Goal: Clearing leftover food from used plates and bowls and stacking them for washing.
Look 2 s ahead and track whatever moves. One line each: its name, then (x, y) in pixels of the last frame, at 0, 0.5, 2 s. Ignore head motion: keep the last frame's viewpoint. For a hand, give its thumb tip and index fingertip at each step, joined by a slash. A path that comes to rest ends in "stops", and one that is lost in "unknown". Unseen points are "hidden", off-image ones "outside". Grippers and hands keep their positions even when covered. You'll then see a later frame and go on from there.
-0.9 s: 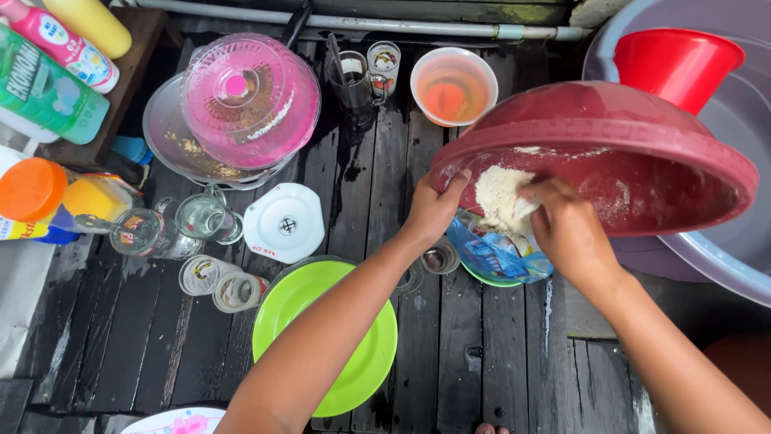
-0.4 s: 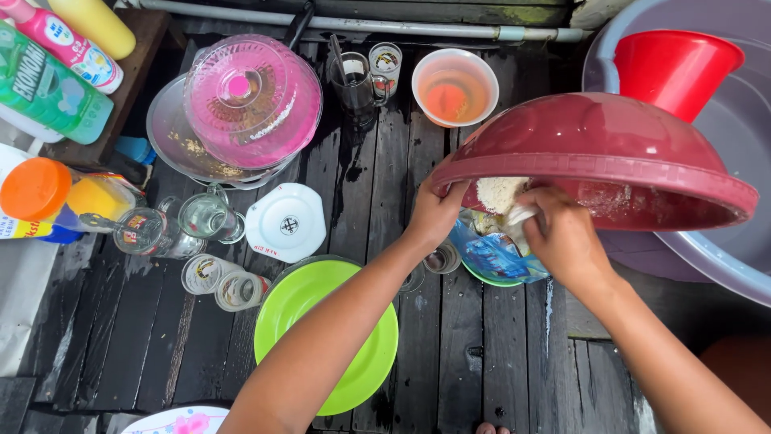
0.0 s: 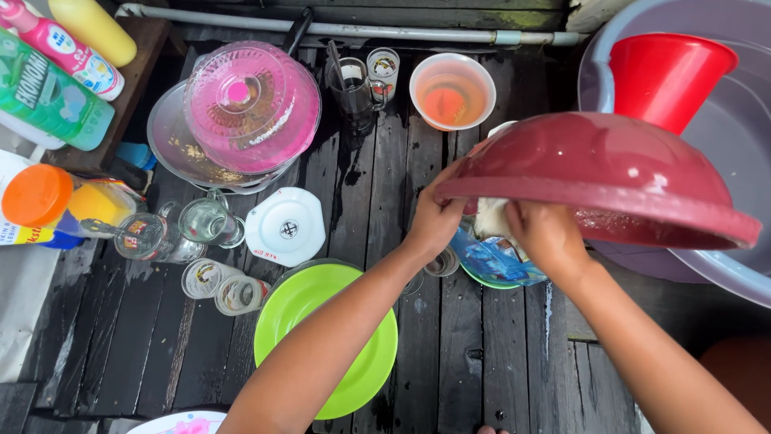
large maroon plastic bowl: (599, 178) (596, 162) (591, 145)
left hand: (468, 186)/(467, 159) (466, 184)/(465, 161) (465, 183)/(466, 181)
right hand: (510, 203)/(516, 200) (509, 222)/(506, 207) (621, 155)/(616, 137)

